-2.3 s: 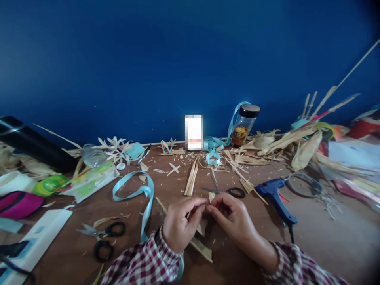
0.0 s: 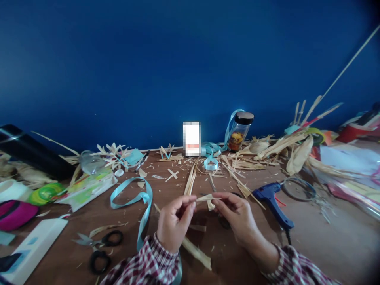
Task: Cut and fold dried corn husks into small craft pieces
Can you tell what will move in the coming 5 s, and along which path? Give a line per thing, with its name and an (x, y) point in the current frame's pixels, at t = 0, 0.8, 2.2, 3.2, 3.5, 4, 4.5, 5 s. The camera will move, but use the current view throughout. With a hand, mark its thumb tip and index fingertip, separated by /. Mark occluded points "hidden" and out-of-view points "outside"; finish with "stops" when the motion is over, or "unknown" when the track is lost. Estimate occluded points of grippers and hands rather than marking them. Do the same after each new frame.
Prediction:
folded corn husk piece: (204, 199) (203, 201) (206, 204) (207, 204) (207, 206) (205, 205) (205, 205) (203, 208)
left hand: (194, 205)/(195, 198) (199, 206)/(199, 206) (199, 205)/(197, 200) (202, 213)/(206, 209) (203, 210)/(205, 206) (200, 208)/(200, 201) (202, 209)/(203, 202) (201, 210)/(199, 190)
right hand: (213, 201)/(212, 197) (211, 204)/(210, 205) (212, 203)/(219, 199) (210, 206)/(218, 203) (208, 208)/(215, 204) (210, 203)/(213, 202) (207, 210)/(211, 200) (210, 206)/(216, 196)

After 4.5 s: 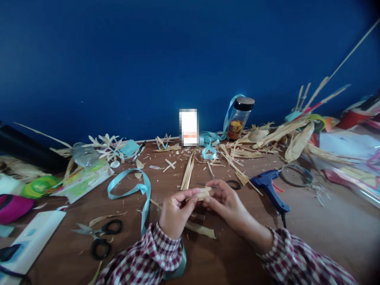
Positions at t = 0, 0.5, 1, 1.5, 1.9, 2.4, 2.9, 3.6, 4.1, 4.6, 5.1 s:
folded corn husk piece: (203, 193) (201, 196) (207, 196) (201, 203) (201, 199) (205, 189) (193, 198) (191, 196) (171, 182) (166, 179) (168, 180)
long black-handled scissors: (227, 184) (227, 184) (227, 184) (227, 184) (227, 184) (227, 184) (227, 184) (227, 184) (218, 194) (221, 191) (202, 209)
left hand: (200, 197)/(200, 191) (198, 198)/(196, 179) (201, 205)/(208, 203) (198, 200)/(199, 204) (193, 196)/(195, 197) (191, 189)/(191, 181) (201, 198)/(199, 196) (198, 194)/(194, 194) (175, 178)/(173, 182) (170, 175)/(166, 179) (170, 180)/(170, 179)
right hand: (205, 198)/(209, 188) (208, 194)/(214, 184) (208, 198)/(215, 189) (205, 204)/(204, 201) (209, 195)/(206, 198) (214, 189)/(216, 196) (208, 199)/(208, 206) (208, 196)/(206, 202) (225, 202)/(228, 195) (221, 194)/(218, 189) (208, 215)/(200, 212)

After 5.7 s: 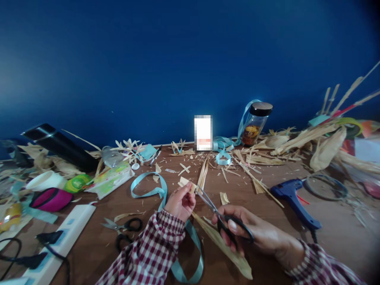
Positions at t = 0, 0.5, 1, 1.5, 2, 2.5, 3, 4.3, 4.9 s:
long black-handled scissors: (221, 217) (223, 216) (223, 216) (224, 214) (223, 214) (223, 215) (223, 215) (223, 213) (235, 196)
right hand: (229, 224)/(216, 224) (231, 224)/(217, 224) (231, 223)/(218, 223) (226, 217)/(218, 221) (225, 217)/(218, 221) (224, 216)/(218, 222) (225, 215)/(218, 222) (224, 214)/(219, 222) (240, 202)/(234, 193)

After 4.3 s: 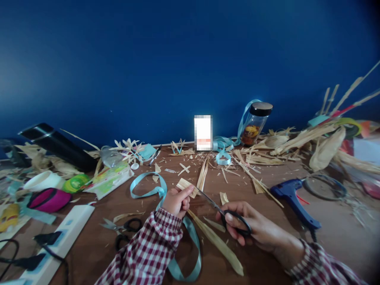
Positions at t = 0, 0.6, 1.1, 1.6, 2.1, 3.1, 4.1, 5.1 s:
folded corn husk piece: (186, 188) (185, 185) (198, 190) (214, 206) (225, 195) (214, 221) (225, 208) (218, 207)
small corn husk piece: hidden hidden hidden hidden (208, 202) (184, 174) (184, 170) (184, 170)
long black-handled scissors: (223, 214) (235, 196) (232, 200) (230, 194) stops
left hand: (195, 185)/(192, 192) (192, 182)/(189, 182) (204, 192)/(203, 183) (218, 207)/(215, 203) (211, 203)/(212, 199) (184, 165)/(184, 166) (219, 204)/(220, 201) (217, 202)/(215, 206)
right hand: (224, 214)/(219, 222) (240, 202)/(234, 193) (238, 200)/(234, 199) (221, 215)/(225, 218) (227, 203)/(231, 206) (220, 220)/(219, 223) (225, 202)/(224, 207) (222, 205)/(224, 213)

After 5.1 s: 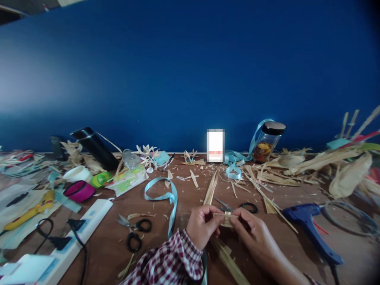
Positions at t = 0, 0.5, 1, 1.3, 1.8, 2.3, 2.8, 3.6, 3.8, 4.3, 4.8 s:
folded corn husk piece: (226, 219) (222, 225) (225, 223) (228, 223) (224, 218) (228, 218) (227, 214) (223, 209) (224, 209) stops
left hand: (226, 214)/(223, 218) (232, 225)/(226, 230) (230, 221)/(225, 224) (227, 217)/(222, 225) (225, 219)/(216, 213) (220, 222)/(226, 206) (223, 218)/(226, 219) (223, 214)/(223, 215) (224, 214)/(222, 214) (224, 213)/(221, 213) (224, 215)/(218, 217)
right hand: (231, 217)/(233, 227) (231, 221)/(230, 225) (228, 220)/(232, 227) (232, 214)/(233, 221) (227, 223)/(232, 228) (233, 214)/(236, 221) (239, 208)/(236, 208) (231, 215)/(231, 217) (232, 213)/(232, 216) (233, 214)/(234, 215) (232, 214)/(236, 218)

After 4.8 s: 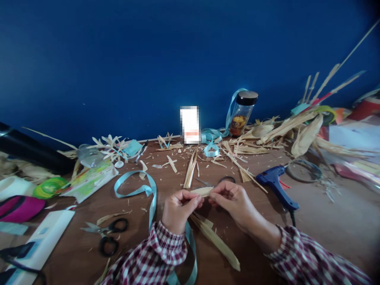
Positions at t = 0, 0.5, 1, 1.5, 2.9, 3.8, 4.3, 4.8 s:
left hand: (202, 196)/(197, 199) (203, 196)/(196, 199) (202, 195)/(197, 192) (199, 193)/(195, 195) (197, 194)/(193, 186) (201, 197)/(197, 187) (207, 203)/(201, 186) (206, 202)/(200, 187)
right hand: (209, 194)/(214, 195) (208, 195)/(213, 196) (213, 189)/(218, 191) (210, 191)/(215, 193) (215, 188)/(224, 185) (208, 196)/(214, 187) (209, 201)/(214, 192) (210, 198)/(215, 191)

